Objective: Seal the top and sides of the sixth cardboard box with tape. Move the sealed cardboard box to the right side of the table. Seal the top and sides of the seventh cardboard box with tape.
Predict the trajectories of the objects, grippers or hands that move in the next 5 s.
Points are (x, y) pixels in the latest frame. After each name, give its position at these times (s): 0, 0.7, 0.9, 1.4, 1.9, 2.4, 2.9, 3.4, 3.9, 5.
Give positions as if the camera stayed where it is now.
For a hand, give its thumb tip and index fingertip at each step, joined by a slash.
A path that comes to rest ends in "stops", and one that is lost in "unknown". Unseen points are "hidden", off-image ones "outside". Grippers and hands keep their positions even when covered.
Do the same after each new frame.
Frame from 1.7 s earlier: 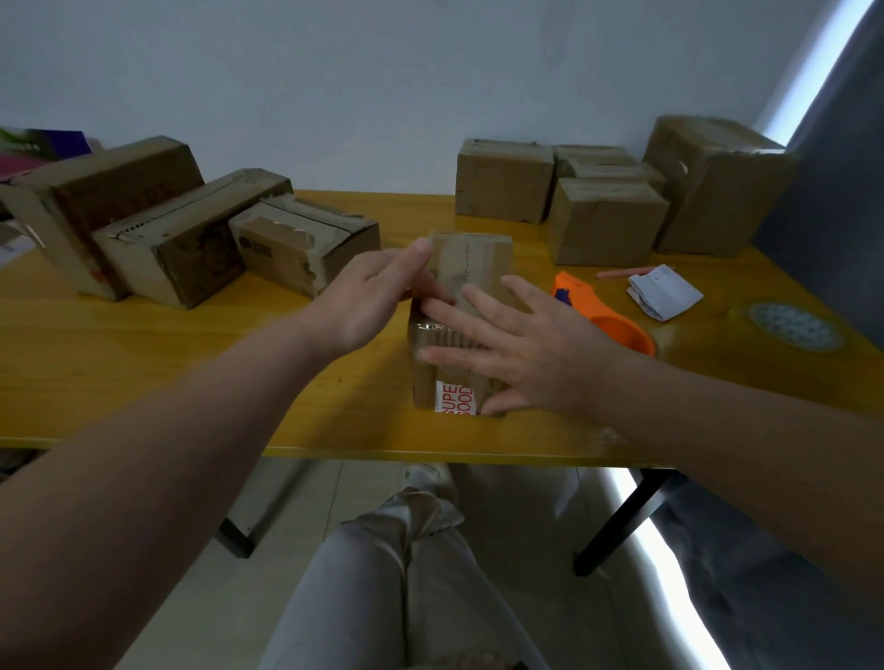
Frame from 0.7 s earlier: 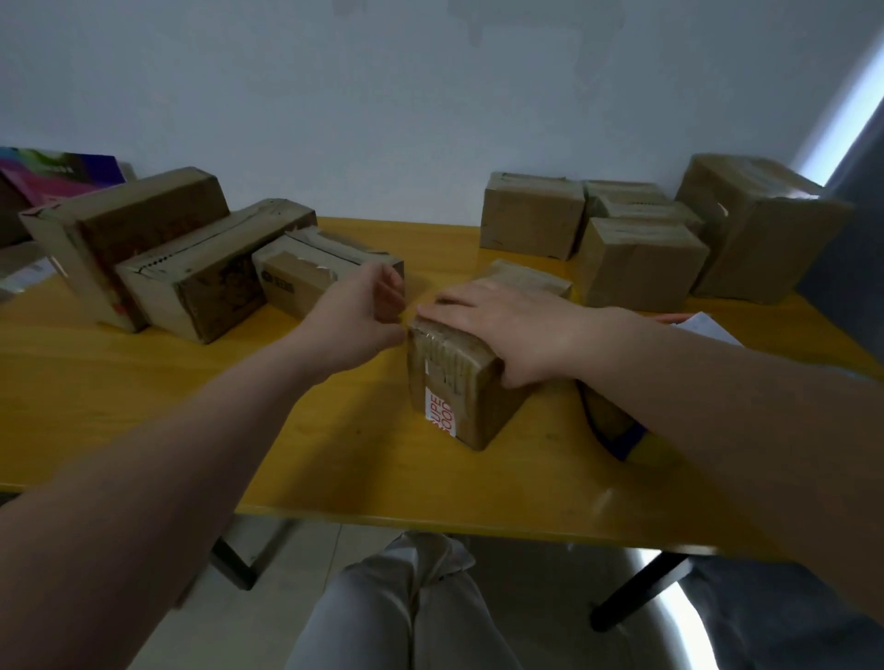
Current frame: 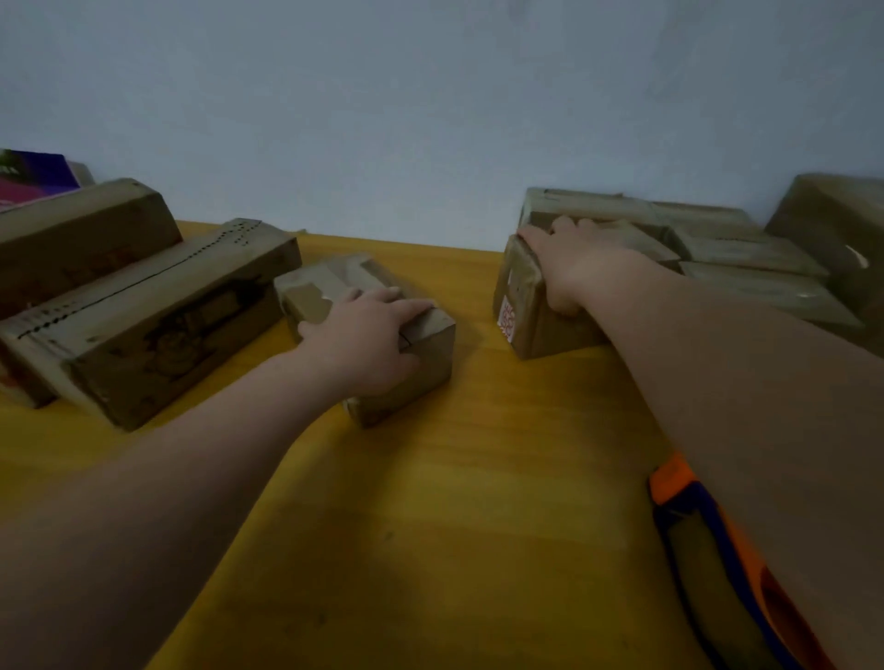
small cardboard box with red and white label: (573, 293) (600, 283) stops
small cardboard box with torn brown patches: (367, 336) (452, 395) (479, 437) (450, 458) (545, 651) outside outside outside stops
orange and blue tape dispenser: (732, 573) (732, 573) (732, 573) (732, 573) (728, 542) (713, 491) (651, 571) (663, 539) (643, 583) (711, 578)
left hand: (418, 352)/(433, 291) (432, 430)/(510, 387) (437, 483)/(494, 480) (519, 472)/(421, 386) outside/(506, 482) outside/(576, 610) (478, 606)/(521, 604) (452, 502)/(483, 568) (428, 553)/(425, 583) (410, 545)/(404, 593)
right hand: (560, 292)/(524, 224) (511, 310)/(495, 268) (505, 342)/(496, 299) (614, 453)/(604, 451) (751, 617)/(766, 565) outside outside/(715, 515) (722, 644)/(749, 553) outside/(692, 525) outside/(730, 499)

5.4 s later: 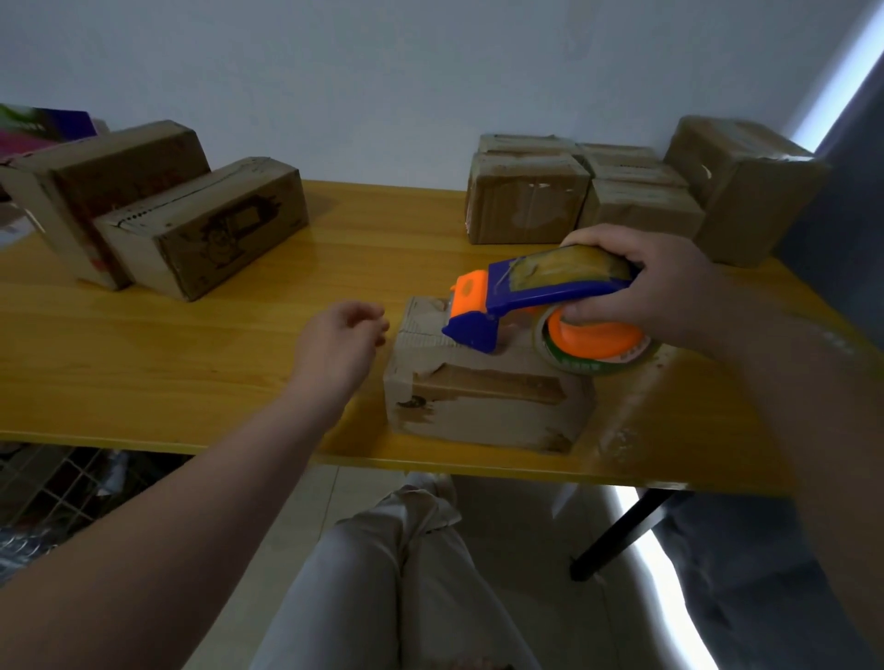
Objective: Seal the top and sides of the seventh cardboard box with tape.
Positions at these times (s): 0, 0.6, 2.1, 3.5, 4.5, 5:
small cardboard box with torn brown patches: (486, 378) (490, 381) (463, 367) (401, 346) (413, 341) (407, 340)
orange and blue tape dispenser: (552, 304) (551, 304) (580, 331) (568, 343) (576, 368) (574, 355)
left hand: (379, 318)/(387, 307) (470, 396)/(478, 292) (451, 389)/(411, 294) (488, 388)/(466, 297) (485, 385)/(492, 305) (476, 383)/(494, 303)
right hand: (557, 309)/(550, 242) (555, 309)/(552, 241) (589, 342)/(583, 270) (579, 351)/(583, 281) (570, 363)/(558, 295) (565, 340)/(561, 324)

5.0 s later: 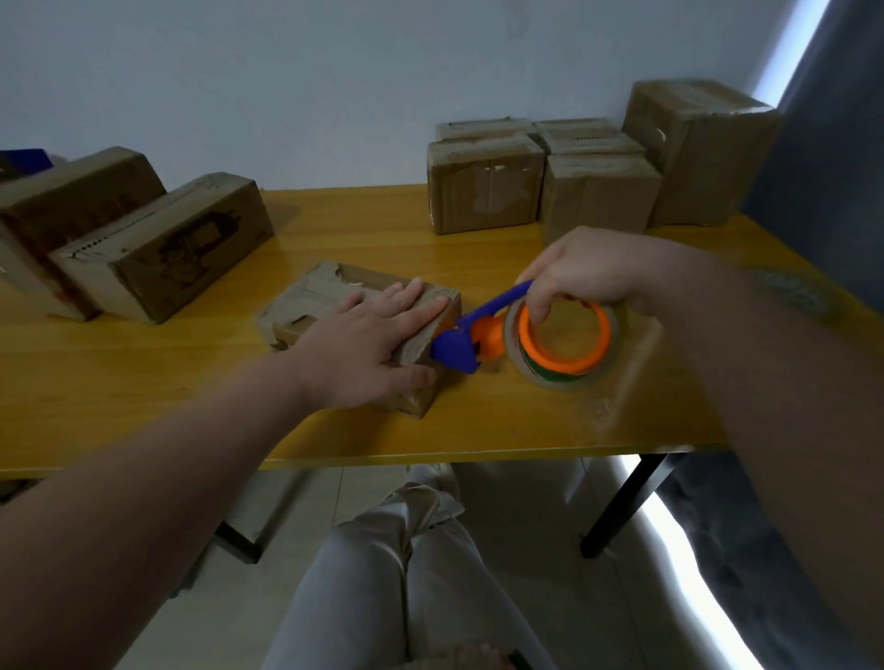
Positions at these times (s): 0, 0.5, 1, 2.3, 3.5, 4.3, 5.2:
small cardboard box with torn brown patches: (362, 336) (368, 333) (396, 327) (421, 329) (415, 335) (415, 335) (423, 335)
orange and blue tape dispenser: (528, 332) (567, 321) (537, 315) (478, 253) (487, 310) (462, 323) (468, 323)
left hand: (435, 371)/(448, 290) (415, 378)/(452, 298) (437, 349)/(439, 290) (384, 365)/(403, 316) (338, 315)/(334, 318) (354, 336)/(342, 359) (387, 382)/(373, 287)
right hand: (518, 318)/(517, 303) (547, 308)/(560, 279) (522, 304)/(576, 272) (496, 288)/(515, 257) (518, 329)/(474, 239) (476, 326)/(434, 258) (483, 321)/(441, 259)

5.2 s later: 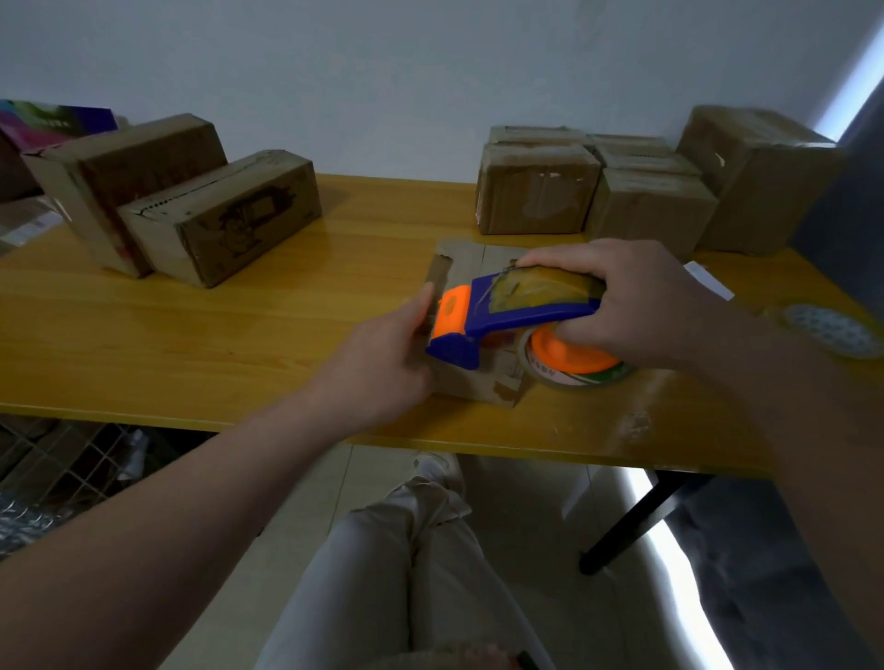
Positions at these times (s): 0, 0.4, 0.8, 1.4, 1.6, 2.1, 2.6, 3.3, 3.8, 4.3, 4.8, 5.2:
small cardboard box with torn brown patches: (477, 326) (478, 326) (480, 323) (457, 303) (459, 305) (466, 306) (460, 304) stops
orange and blue tape dispenser: (530, 318) (549, 321) (631, 350) (567, 341) (569, 343) (611, 366) (592, 367) (599, 325) (607, 333) stops
left hand: (434, 368)/(431, 274) (436, 388)/(441, 270) (440, 380)/(463, 289) (444, 381)/(484, 290) (452, 389)/(490, 294) (469, 392)/(498, 303) (456, 387)/(500, 302) (464, 348)/(501, 291) (453, 352)/(493, 294) (465, 333)/(474, 319) (469, 334)/(466, 329) (450, 348)/(468, 309)
right hand: (543, 318)/(509, 252) (562, 328)/(523, 251) (631, 357)/(610, 282) (572, 347)/(563, 268) (575, 351)/(565, 271) (601, 363)/(577, 296) (585, 352)/(558, 320) (573, 363)/(574, 296) (493, 398)/(488, 339) (488, 343)/(486, 306) (476, 346)/(478, 331) (478, 333)/(481, 342)

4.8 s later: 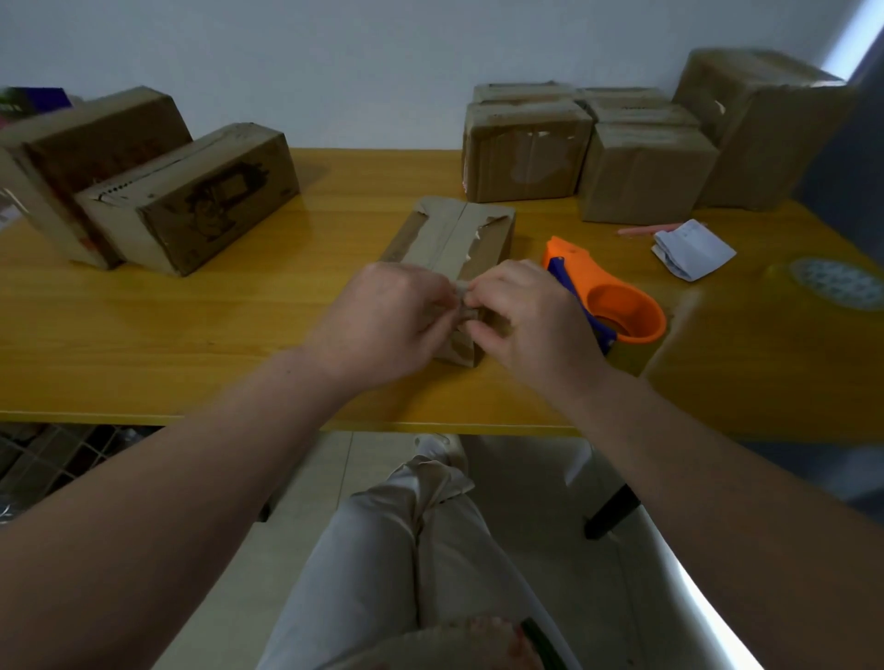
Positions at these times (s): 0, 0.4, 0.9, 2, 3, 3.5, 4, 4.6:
small cardboard box with torn brown patches: (446, 279) (446, 278) (448, 248) (467, 253) (460, 236) (459, 234) (452, 295) (463, 312)
left hand: (460, 311)/(456, 306) (441, 328)/(457, 285) (400, 202)/(362, 149) (424, 182)/(410, 152) (388, 123)/(402, 136) (446, 197)/(434, 130) (403, 302)/(403, 278) (460, 299)/(457, 287)
right hand: (468, 324)/(470, 308) (469, 310)/(473, 319) (471, 183)/(489, 165) (463, 166)/(473, 171) (475, 123)/(476, 132) (482, 110)/(487, 122) (421, 272)/(451, 273) (523, 257)/(496, 246)

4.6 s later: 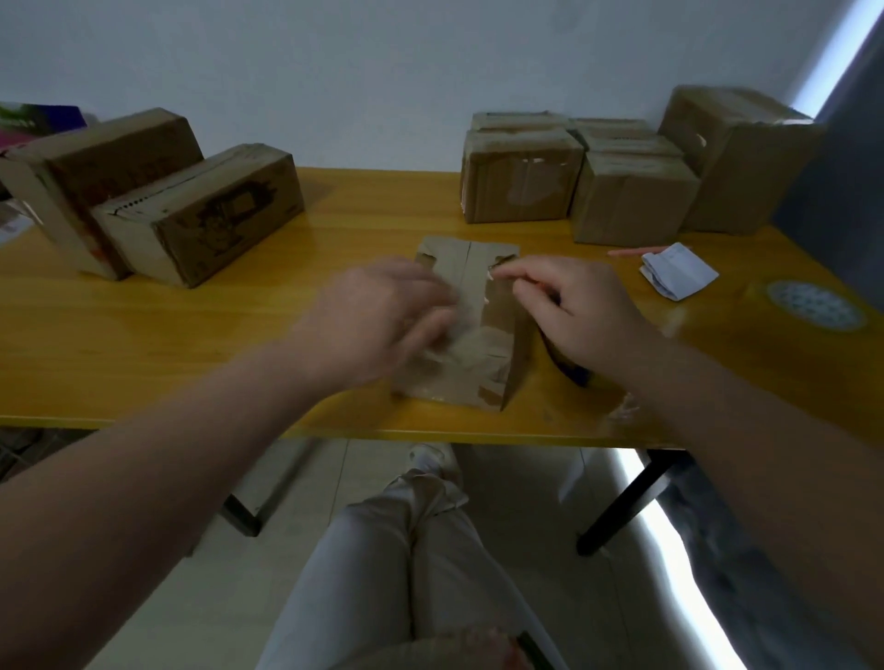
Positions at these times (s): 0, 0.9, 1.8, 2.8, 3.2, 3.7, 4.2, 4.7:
small cardboard box with torn brown patches: (461, 325) (455, 324) (453, 323) (455, 305) (456, 318) stops
orange and blue tape dispenser: (569, 356) (569, 356) (569, 321) (544, 226) (527, 243) (524, 270) (547, 303) (525, 303)
left hand: (459, 312)/(456, 302) (392, 422)/(448, 366) (501, 342)/(431, 273) (439, 334)/(472, 281) (396, 221)/(418, 257) (409, 276)/(411, 275) (386, 306)/(379, 322) (386, 321)/(378, 343)
right hand: (518, 275)/(492, 264) (526, 301)/(482, 300) (545, 317)/(561, 287) (556, 249)/(580, 185) (552, 278)/(555, 200) (553, 305)/(545, 208) (574, 332)/(548, 244) (553, 329)/(521, 246)

